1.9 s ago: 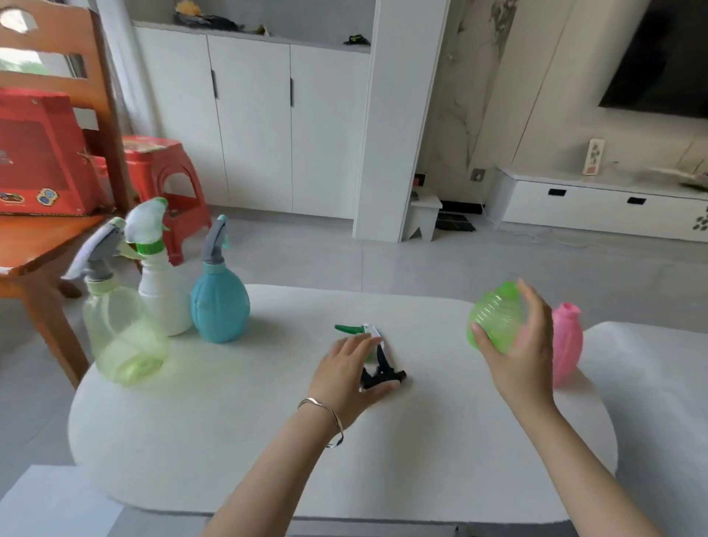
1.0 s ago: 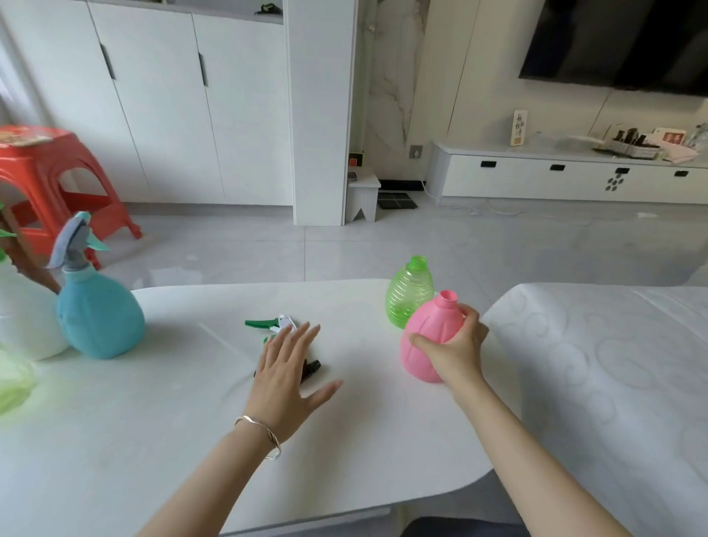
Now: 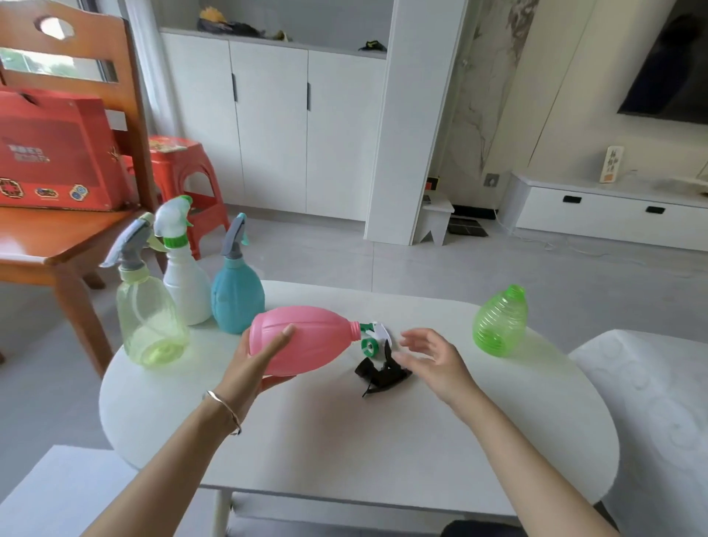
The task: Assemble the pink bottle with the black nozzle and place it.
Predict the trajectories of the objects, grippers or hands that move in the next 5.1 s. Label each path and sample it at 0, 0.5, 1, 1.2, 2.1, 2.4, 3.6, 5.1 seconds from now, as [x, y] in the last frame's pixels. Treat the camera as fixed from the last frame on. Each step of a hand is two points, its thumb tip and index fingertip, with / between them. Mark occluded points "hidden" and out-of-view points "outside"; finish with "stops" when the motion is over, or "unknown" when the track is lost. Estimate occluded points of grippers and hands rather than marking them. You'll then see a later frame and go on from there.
pink bottle: [301, 340] [262, 344] [262, 334] [260, 337] [276, 346] [298, 350] [310, 347] [314, 346]
black spray nozzle: [383, 373] [380, 374] [391, 339] [397, 345] [403, 338] [389, 347] [399, 350] [401, 345]
left hand: [292, 332]/[283, 315] [251, 334]/[251, 322] [250, 324]/[249, 316] [248, 326]/[248, 318] [266, 332]/[266, 325] [288, 333]/[288, 326] [282, 331]/[294, 321] [287, 323]/[306, 316]
right hand: [393, 354]/[400, 336] [364, 401]/[367, 369] [393, 318]/[372, 338] [396, 335]/[389, 346] [396, 324]/[387, 331] [372, 335]/[365, 333] [372, 350]/[372, 339] [372, 338]/[372, 334]

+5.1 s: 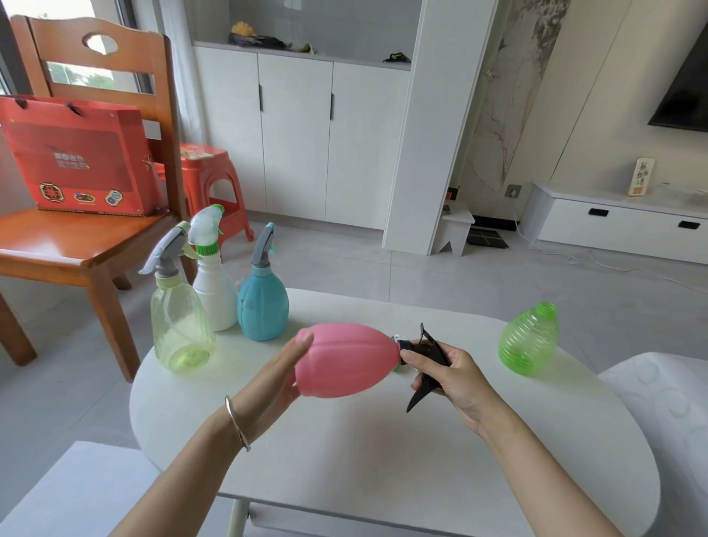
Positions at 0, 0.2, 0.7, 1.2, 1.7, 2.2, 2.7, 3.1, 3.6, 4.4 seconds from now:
pink bottle: [345, 360] [344, 362] [343, 358] [336, 370] [337, 362] [312, 334] [289, 339] [255, 340] [242, 356] [235, 350]
black spray nozzle: [426, 360] [425, 361] [425, 359] [419, 363] [419, 365] [387, 298] [347, 283] [294, 267] [252, 289] [239, 284]
left hand: [320, 336]/[334, 328] [324, 348]/[315, 316] [322, 351]/[333, 331] [331, 367]/[327, 345] [333, 377]/[320, 329] [302, 328]/[285, 312] [268, 336]/[268, 315] [193, 335]/[196, 317] [195, 340]/[153, 312] [190, 342]/[158, 318]
right hand: [401, 353]/[401, 349] [399, 355]/[399, 350] [400, 355]/[399, 347] [393, 360]/[393, 355] [396, 355]/[392, 350] [357, 324]/[357, 341] [290, 328]/[304, 314] [235, 346]/[271, 303] [215, 374]/[245, 316] [218, 369]/[241, 316]

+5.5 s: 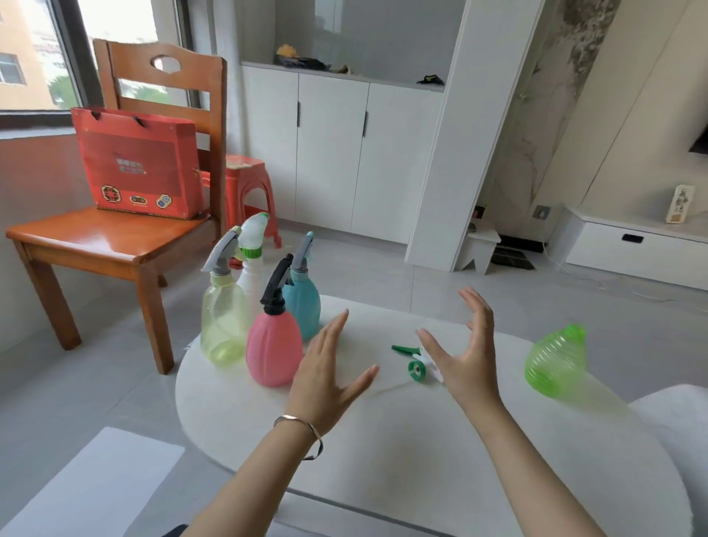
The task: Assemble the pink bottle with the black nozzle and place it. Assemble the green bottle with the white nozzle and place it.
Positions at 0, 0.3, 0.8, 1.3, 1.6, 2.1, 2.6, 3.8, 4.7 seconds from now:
green ribbed bottle: [555, 361] [555, 361] [555, 361] [525, 366] [457, 346] [362, 318] [356, 314] [368, 350] [393, 372]
white nozzle with green trigger: [421, 362] [421, 362] [421, 362] [421, 362] [421, 362] [421, 362] [421, 360] [548, 335] [483, 338]
left hand: [381, 368]/[349, 309] [449, 398]/[417, 335] [492, 394]/[460, 345] [504, 391]/[467, 344] [479, 350]/[439, 325] [370, 313]/[350, 309] [364, 307]/[339, 304] [380, 345]/[354, 338] [394, 352]/[389, 351]
right hand: [419, 329]/[458, 291] [496, 335]/[548, 305] [541, 365]/[605, 353] [512, 361]/[543, 351] [465, 341]/[461, 332] [440, 344]/[449, 352] [404, 360]/[418, 369] [520, 336]/[539, 334] [456, 355]/[457, 345]

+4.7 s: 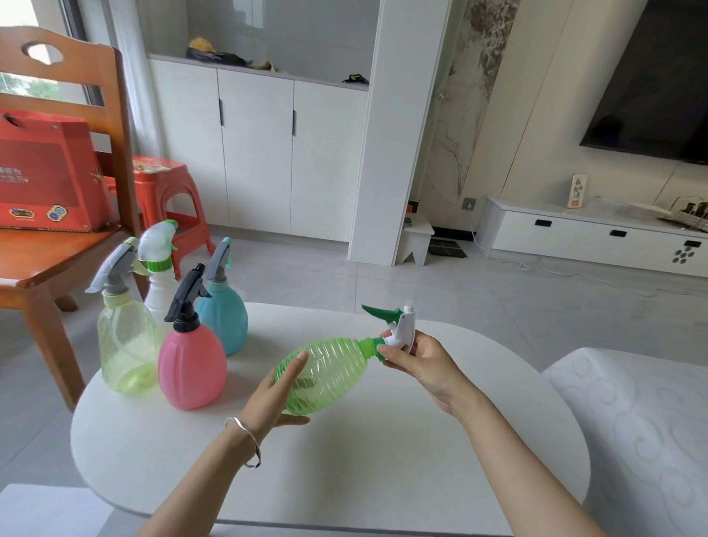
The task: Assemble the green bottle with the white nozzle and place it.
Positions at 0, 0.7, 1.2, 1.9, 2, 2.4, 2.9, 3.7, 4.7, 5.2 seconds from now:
green ribbed bottle: [322, 374] [322, 367] [323, 357] [338, 351] [337, 351] [328, 352] [318, 355] [333, 341] [198, 329] [98, 394]
white nozzle with green trigger: [398, 330] [388, 323] [390, 317] [401, 328] [402, 327] [398, 327] [384, 323] [396, 302] [149, 237] outside
left hand: [311, 356]/[312, 354] [310, 352]/[312, 346] [295, 344]/[302, 343] [311, 367]/[307, 330] [311, 364]/[309, 333] [311, 355]/[307, 336] [293, 337]/[304, 349] [313, 344]/[309, 333] [158, 329]/[171, 287] [56, 402]/[82, 362]
right hand: [378, 350]/[379, 340] [374, 340]/[370, 344] [372, 338]/[369, 338] [385, 334]/[382, 345] [385, 337]/[381, 344] [377, 335]/[373, 348] [362, 335]/[364, 334] [377, 316]/[377, 311] [197, 342]/[223, 290] [92, 407]/[129, 355]

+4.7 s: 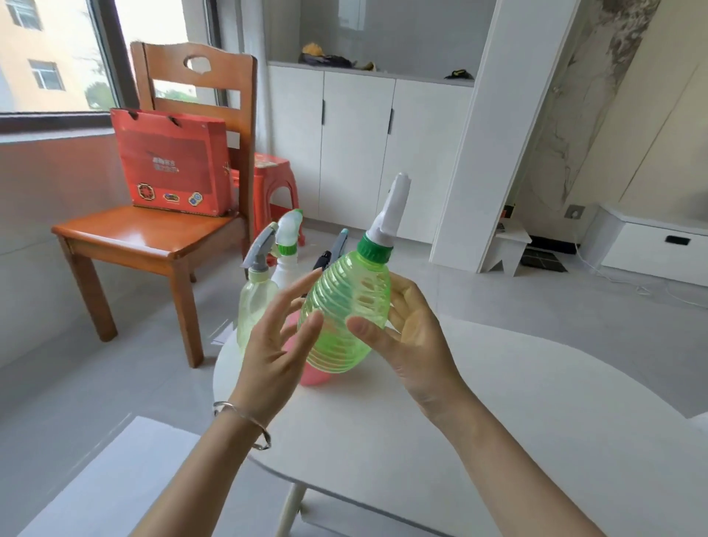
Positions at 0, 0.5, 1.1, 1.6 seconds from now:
green ribbed bottle: [345, 312] [248, 358] [251, 381] [255, 374]
white nozzle with green trigger: [386, 218] [264, 274] [260, 308] [264, 306]
left hand: [322, 307]/[323, 269] [228, 358]/[237, 327] [236, 379]/[246, 349] [242, 372]/[247, 344]
right hand: [350, 324]/[367, 278] [249, 368]/[276, 327] [249, 386]/[271, 349] [255, 381]/[278, 345]

